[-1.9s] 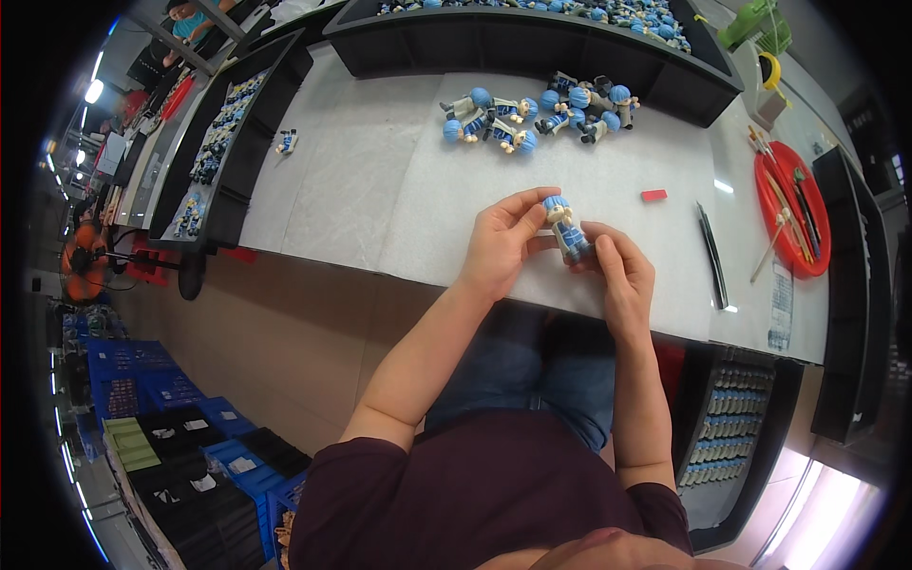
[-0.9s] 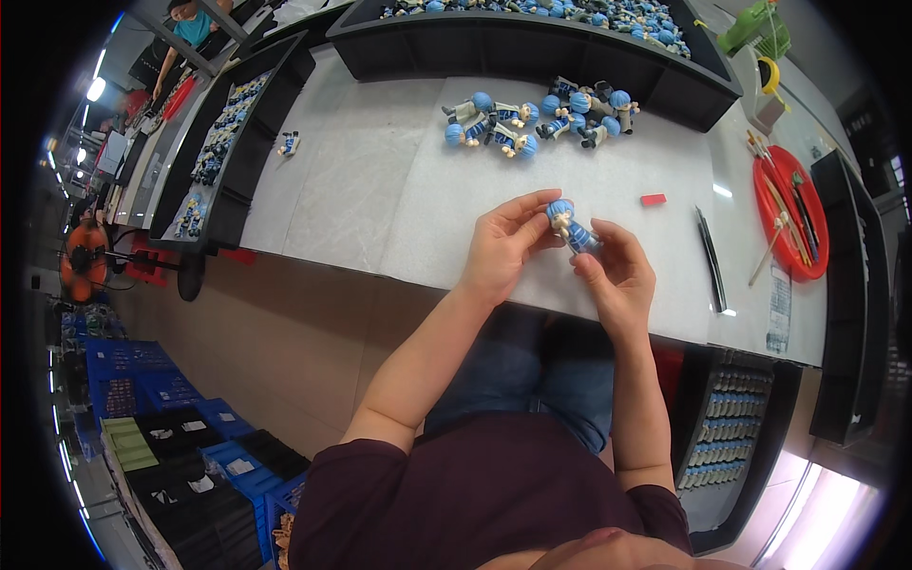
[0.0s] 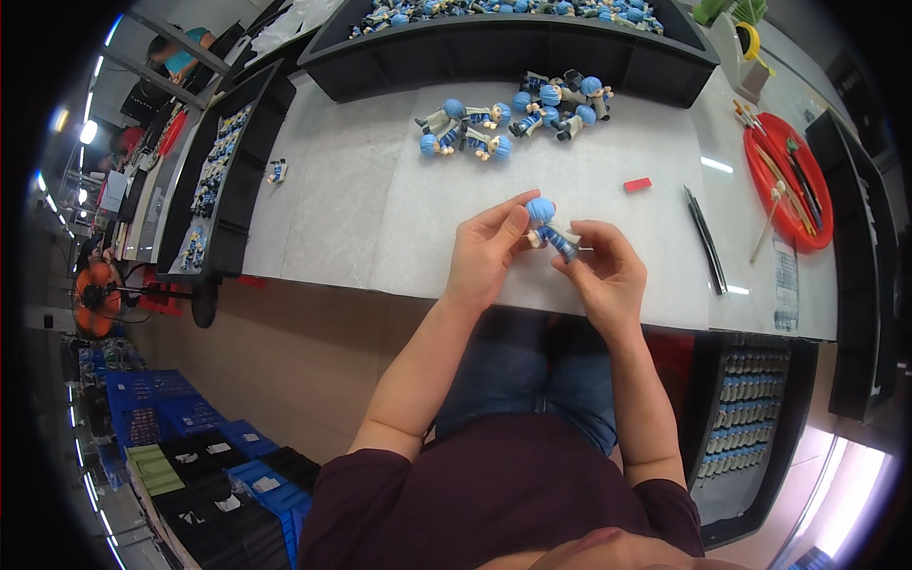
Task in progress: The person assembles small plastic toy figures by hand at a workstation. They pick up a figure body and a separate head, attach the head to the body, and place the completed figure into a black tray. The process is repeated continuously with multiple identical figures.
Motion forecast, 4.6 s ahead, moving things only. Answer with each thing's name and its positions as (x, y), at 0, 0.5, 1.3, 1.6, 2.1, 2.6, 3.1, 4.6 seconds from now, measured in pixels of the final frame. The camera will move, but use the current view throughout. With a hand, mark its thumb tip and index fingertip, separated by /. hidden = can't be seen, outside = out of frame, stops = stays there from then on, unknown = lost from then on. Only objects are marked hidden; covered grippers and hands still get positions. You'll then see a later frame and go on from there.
blue-haired toy figure: (551, 231) (553, 222) (558, 230) (619, 260) (730, 378) (731, 376) (716, 489) hidden
left hand: (525, 215)/(533, 194) (526, 221)/(528, 188) (529, 237)/(525, 186) (493, 228)/(501, 187) (506, 224)/(514, 196) (525, 232)/(535, 210) (515, 222)/(524, 203) (432, 164)/(430, 142)
right hand: (558, 262)/(574, 221) (562, 250)/(580, 210) (558, 250)/(571, 217) (623, 281)/(649, 255) (723, 390)/(749, 381) (729, 387)/(748, 379) (713, 493)/(720, 494) (609, 284)/(608, 269)

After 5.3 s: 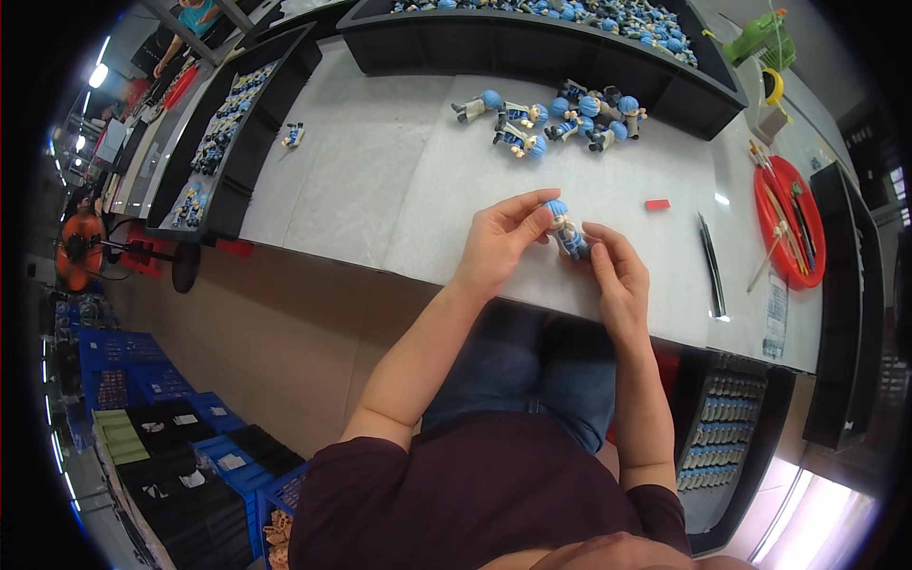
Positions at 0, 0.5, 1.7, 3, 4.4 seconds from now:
right hand: (598, 244)/(585, 227) (594, 249)/(581, 235) (575, 262)/(576, 232) (570, 262)/(573, 233) (561, 269)/(574, 244)

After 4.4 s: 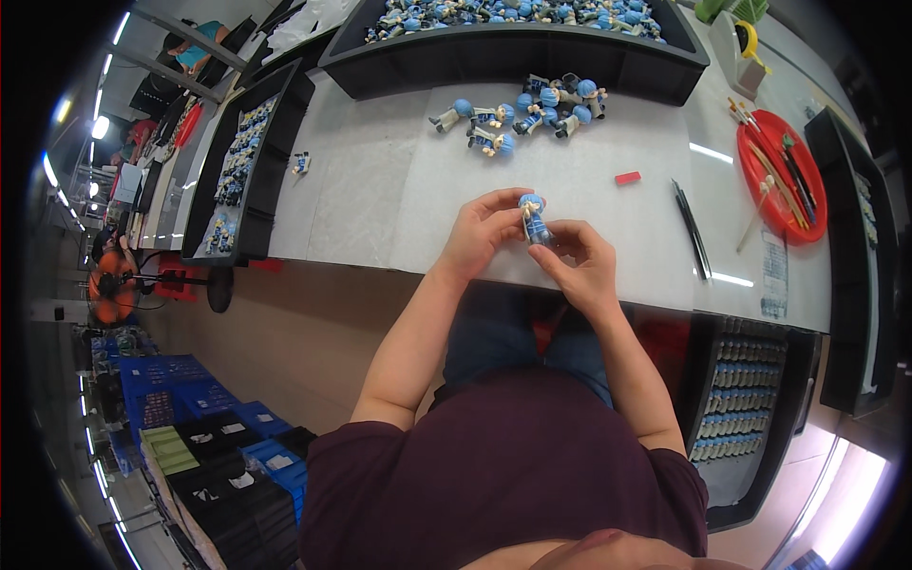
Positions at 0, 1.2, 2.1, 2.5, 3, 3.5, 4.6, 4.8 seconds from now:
blue-haired toy figure: (534, 219) (534, 230) (544, 216) (544, 220) (547, 214) (552, 216) (554, 216) (563, 222)
left hand: (516, 212)/(531, 189) (520, 227)/(535, 208) (534, 214)/(544, 187) (535, 217)/(544, 192) (532, 207)/(545, 181) (534, 203)/(544, 183) (537, 219)/(541, 178) (542, 226)/(555, 191)
right hand: (535, 249)/(546, 226) (542, 261)/(550, 228) (554, 244)/(557, 220) (553, 248)/(556, 224) (555, 243)/(561, 214) (568, 245)/(574, 216) (565, 235)/(582, 208) (568, 237)/(575, 211)

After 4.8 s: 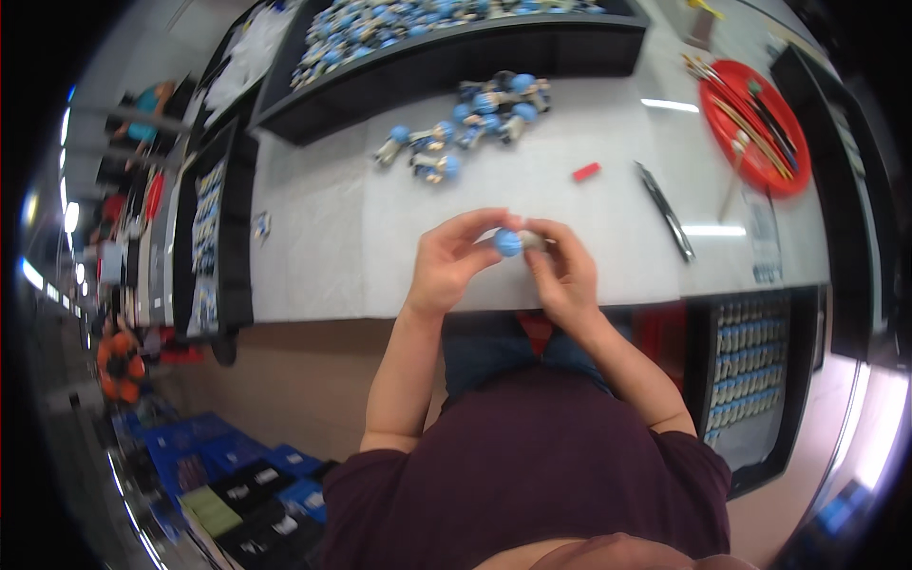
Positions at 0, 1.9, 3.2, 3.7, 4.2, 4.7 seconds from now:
blue-haired toy figure: (435, 165) (438, 171) (511, 220) stops
left hand: (497, 253)/(502, 214) (445, 180)/(447, 158) (483, 203)/(493, 187) stops
right hand: (528, 255)/(529, 227) (703, 263)/(712, 246) (530, 235)/(520, 220) (526, 240)/(520, 216) stops

